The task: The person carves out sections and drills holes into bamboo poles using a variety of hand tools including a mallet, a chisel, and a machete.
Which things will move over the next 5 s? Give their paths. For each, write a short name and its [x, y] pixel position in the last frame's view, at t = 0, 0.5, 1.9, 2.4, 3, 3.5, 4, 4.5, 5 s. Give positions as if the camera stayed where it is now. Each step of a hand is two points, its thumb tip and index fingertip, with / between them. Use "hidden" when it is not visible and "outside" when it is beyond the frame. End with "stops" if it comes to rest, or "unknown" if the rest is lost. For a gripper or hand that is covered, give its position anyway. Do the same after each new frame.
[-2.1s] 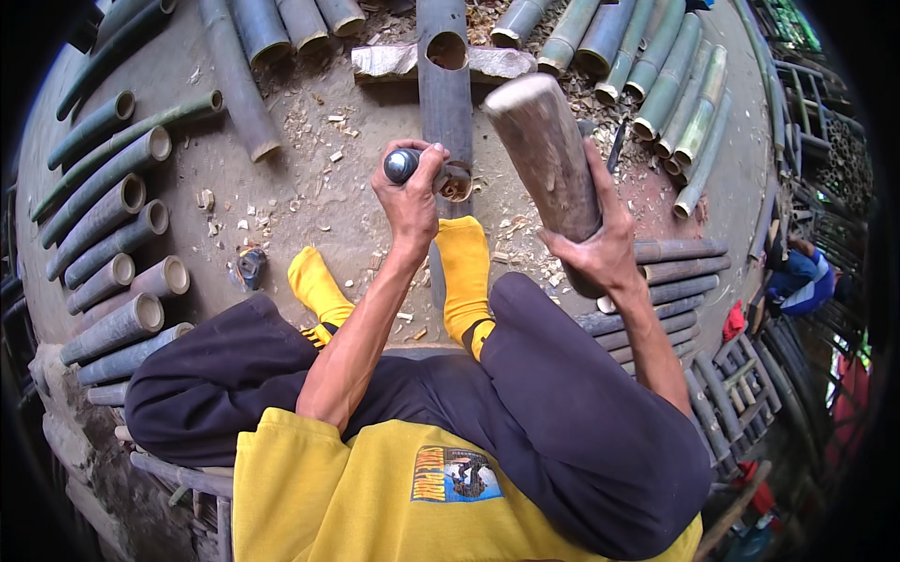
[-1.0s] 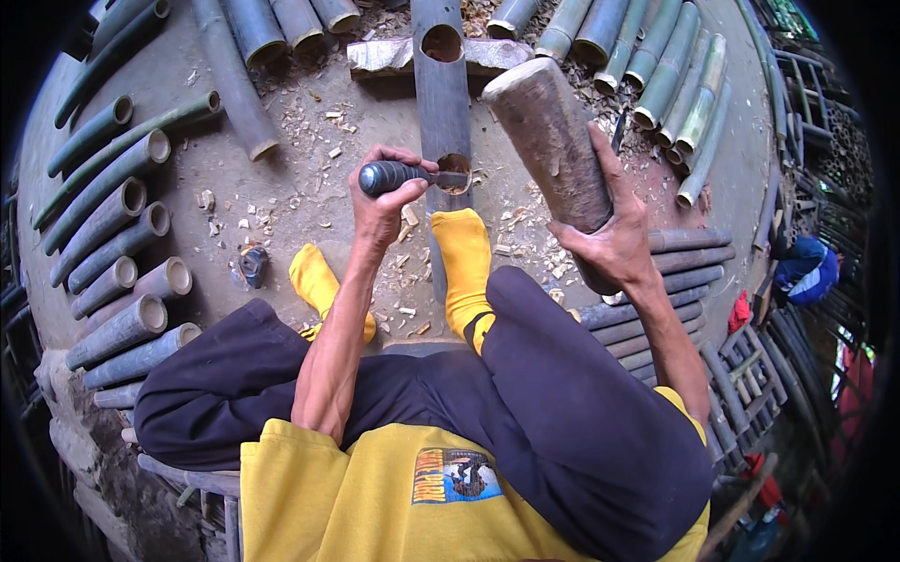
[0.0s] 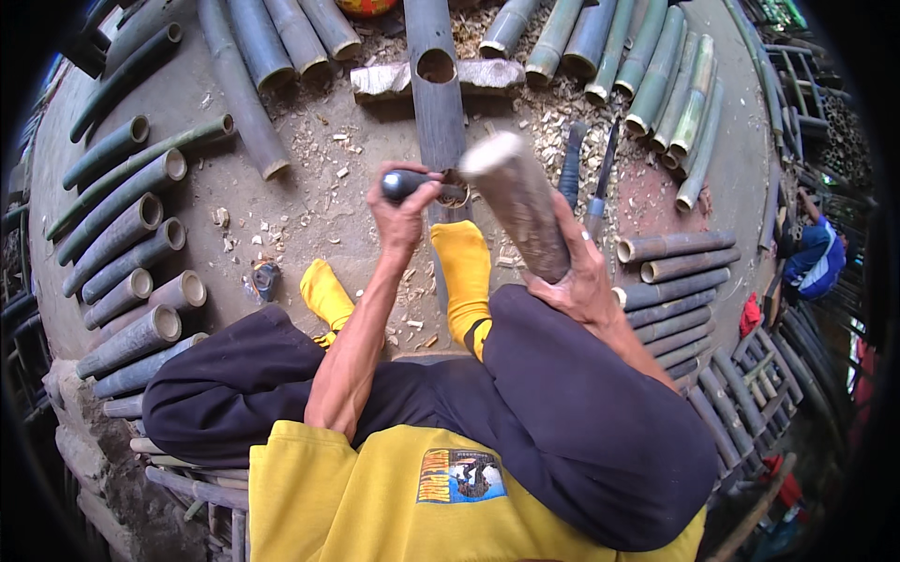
wooden mallet: [517, 208] [562, 296] hidden [553, 289] stops
black-handled chisel: [411, 184] [438, 195] [656, 221] stops
long bamboo pole with two holes: [440, 119] [440, 119] [440, 119] [427, 102] outside [464, 24] [516, 169] [502, 173] [481, 182]
left hand: [435, 180]/[421, 168] [539, 207]/[541, 183] [284, 133]/[291, 137] [460, 144]/[447, 133] [466, 46]/outside [496, 144]/[476, 71] [352, 180]/[387, 130] [365, 194]/[396, 148] [412, 240]/[408, 130]
right hand: [533, 273]/[557, 195] [562, 308]/[592, 281] [539, 262]/[545, 240] [673, 309]/[686, 289] [597, 250]/[603, 232] [560, 210]/[559, 194] [702, 219]/[695, 190] [675, 207]/[670, 179] [664, 200]/[651, 188]

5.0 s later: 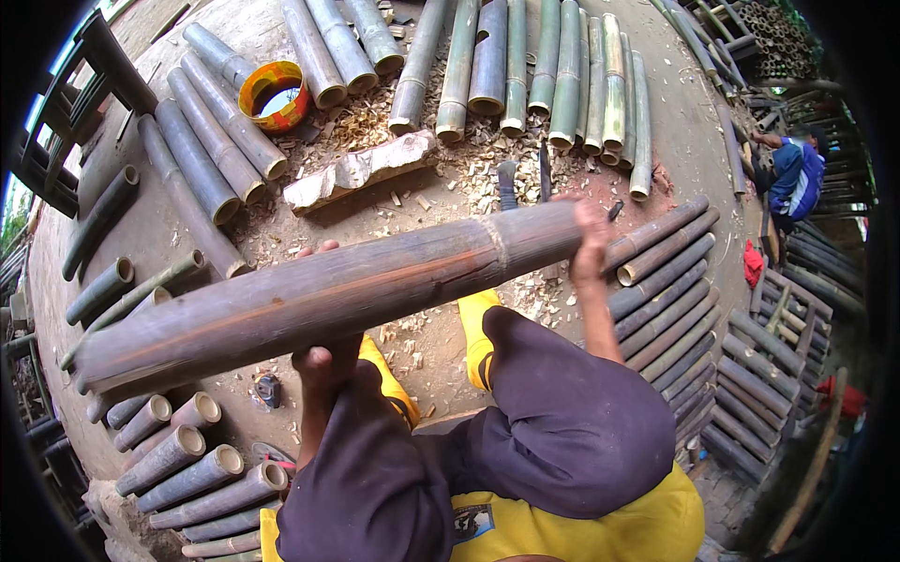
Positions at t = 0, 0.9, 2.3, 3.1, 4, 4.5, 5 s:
long bamboo pole with two holes: [352, 291] [282, 296] [415, 65] stops
short dark bamboo pole with holes: [489, 56] [489, 56] [478, 51] [466, 164] [439, 245] [384, 272] [368, 279]
plain dark bamboo pole: [195, 159] [195, 159] [195, 159] [226, 222] [285, 272] [346, 243] [344, 251]
left hand: [322, 354]/[303, 250] [371, 335]/[303, 234] [289, 272]/[276, 264] [268, 317]/[243, 289] [289, 334]/[260, 295] [301, 272]/[296, 238] [290, 335]/[253, 332]
right hand: [580, 207]/[564, 200] [490, 248]/[478, 249] [479, 100]/[498, 77] [458, 259]/[480, 226] [440, 237]/[437, 229] [400, 307]/[401, 294] [476, 217]/[480, 197]

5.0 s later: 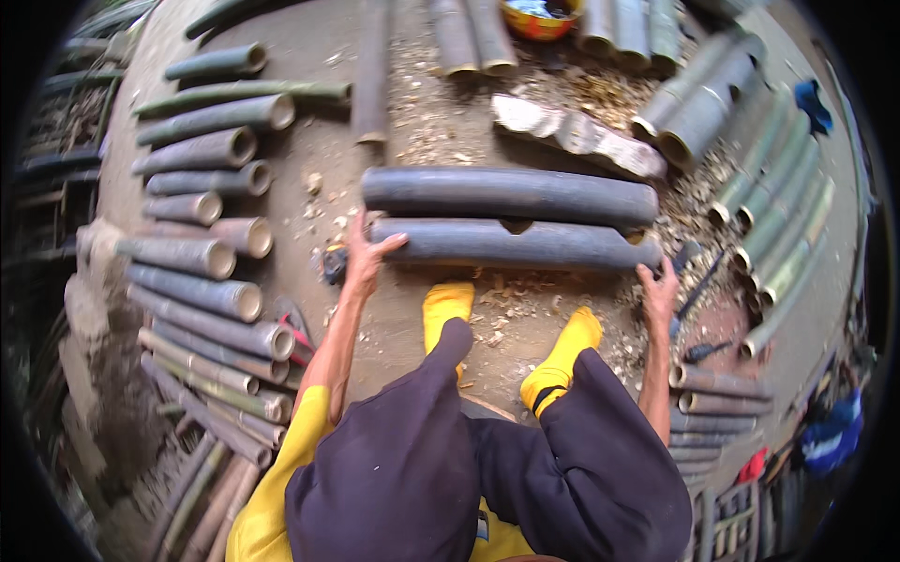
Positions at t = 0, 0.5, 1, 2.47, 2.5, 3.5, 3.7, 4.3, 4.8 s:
short dark bamboo pole with holes: [516, 244] [503, 247] [503, 249] [470, 261] [470, 262] [514, 256] stops
short knife with wrapped handle: [683, 259] [683, 259] [683, 259] [683, 259] [683, 259] [683, 259] [669, 277] [727, 265] [497, 260]
left hand: [405, 240]/[366, 208] [377, 243]/[357, 217] [375, 246]/[359, 220] [350, 248]/[338, 227] [351, 248]/[338, 227] [448, 275]/[460, 181] [467, 269]/[476, 177] stops
right hand: [640, 266]/[653, 250] [615, 247]/[635, 216] [535, 260]/[539, 185] unknown

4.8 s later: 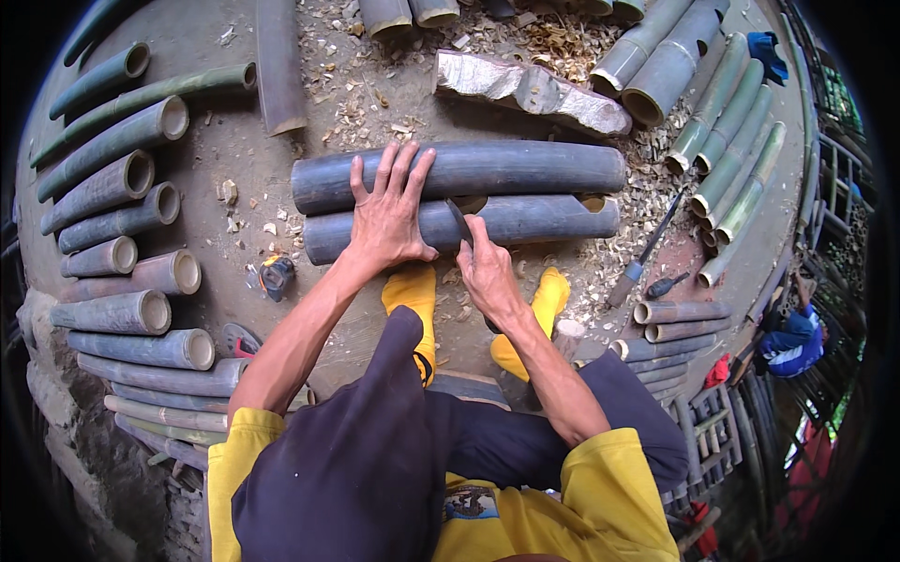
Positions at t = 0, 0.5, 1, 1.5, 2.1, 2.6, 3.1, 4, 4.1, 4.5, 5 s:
short dark bamboo pole with holes: [464, 225] [464, 225] [464, 225] [464, 225] [464, 225] [464, 225] [464, 225] [464, 225] [464, 225] [464, 225] [480, 208]
short knife with wrapped handle: [468, 242] [466, 239] [616, 246] [613, 231] [616, 226] [616, 227] [647, 211] [465, 232] [464, 232] [463, 225] [665, 217]
left hand: [429, 253]/[429, 153] [429, 257]/[430, 155] [484, 246]/[512, 150] [495, 250]/[536, 156] [497, 253]/[535, 158] [496, 246]/[538, 155] [501, 245]/[540, 154] [416, 254]/[417, 153] [415, 254]/[417, 153] [415, 254]/[414, 153] [423, 254]/[440, 196]
right hand: [465, 247]/[468, 219] [465, 247]/[466, 219] [607, 223]/[614, 204] [605, 240]/[610, 212] [605, 240]/[610, 216] [600, 234]/[608, 217] [629, 200]/[634, 182] [462, 246]/[465, 218] [461, 245]/[464, 217] [459, 246]/[461, 220] [645, 216]/[673, 209]

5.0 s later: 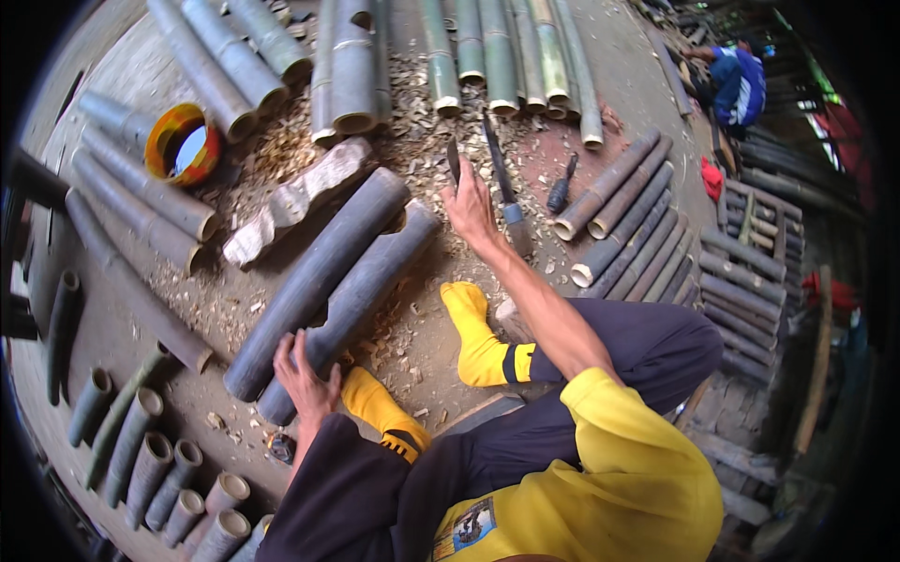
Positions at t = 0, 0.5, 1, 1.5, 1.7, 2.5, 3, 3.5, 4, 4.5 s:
short dark bamboo pole with holes: [354, 302] [347, 314] [389, 153] [393, 32] stops
plain dark bamboo pole: [316, 277] [316, 277] [296, 293] [353, 272] [350, 230] [368, 313] [353, 332] stops
slender brown bamboo pole: [134, 285] [134, 285] [134, 285] [134, 285] [134, 285] [134, 285] [134, 285] [134, 285] [151, 296] [232, 316]
short knife with wrapped handle: [456, 169] [456, 198] [471, 212] stops
pale notched support block: [297, 201] [297, 201] [297, 201] [297, 201] [297, 201] [320, 227] [301, 249] stops
left hand: [337, 369]/[300, 332] [340, 377]/[320, 352] [318, 297]/[278, 253] [350, 361]/[318, 314] [392, 316]/[354, 278] [289, 298]/[270, 250] [312, 383]/[293, 362] [181, 393]/[169, 390] [235, 332]/[220, 354] [287, 375]/[288, 351]
right hand: [449, 184]/[464, 151] [453, 222]/[467, 196] [368, 233]/[393, 207] [423, 217]/[430, 198] [356, 301]/[372, 239] [399, 362]/[404, 318] [540, 185]/[533, 143] [578, 251]/[573, 227] [426, 277]/[414, 256] [376, 383]/[355, 331]

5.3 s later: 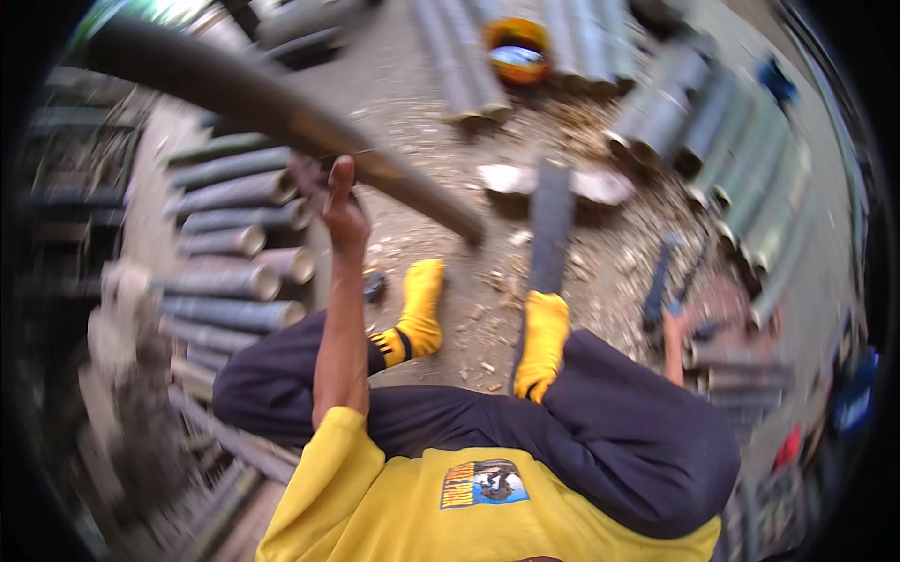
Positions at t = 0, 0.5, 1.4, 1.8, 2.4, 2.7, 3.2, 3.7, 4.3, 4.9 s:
slender brown bamboo pole: [309, 129] [227, 151] [294, 312] [295, 314] [317, 315] [319, 317] [313, 312] [319, 309] [318, 310] [326, 313]
long machete: [686, 288] [678, 229] [502, 202] [439, 214] [275, 232] [272, 238] [285, 240] [312, 305] [308, 298] [314, 305]
left hand: [340, 169]/[304, 144] [132, 190]/[115, 172] [328, 360]/[250, 357] [320, 358]/[244, 355] [364, 363]/[271, 364] [371, 367]/[279, 367] [352, 368]/[265, 365] [355, 368]/[266, 360] [353, 369]/[267, 364] [367, 379]/[290, 384]
right hand: [660, 307]/[680, 302] [650, 280]/[664, 268] [464, 354]/[468, 323] [462, 339]/[471, 309] [372, 280]/[355, 253] [380, 277]/[360, 253] [372, 268]/[359, 247] [404, 340]/[395, 317] [404, 337]/[396, 312] [406, 337]/[405, 318]

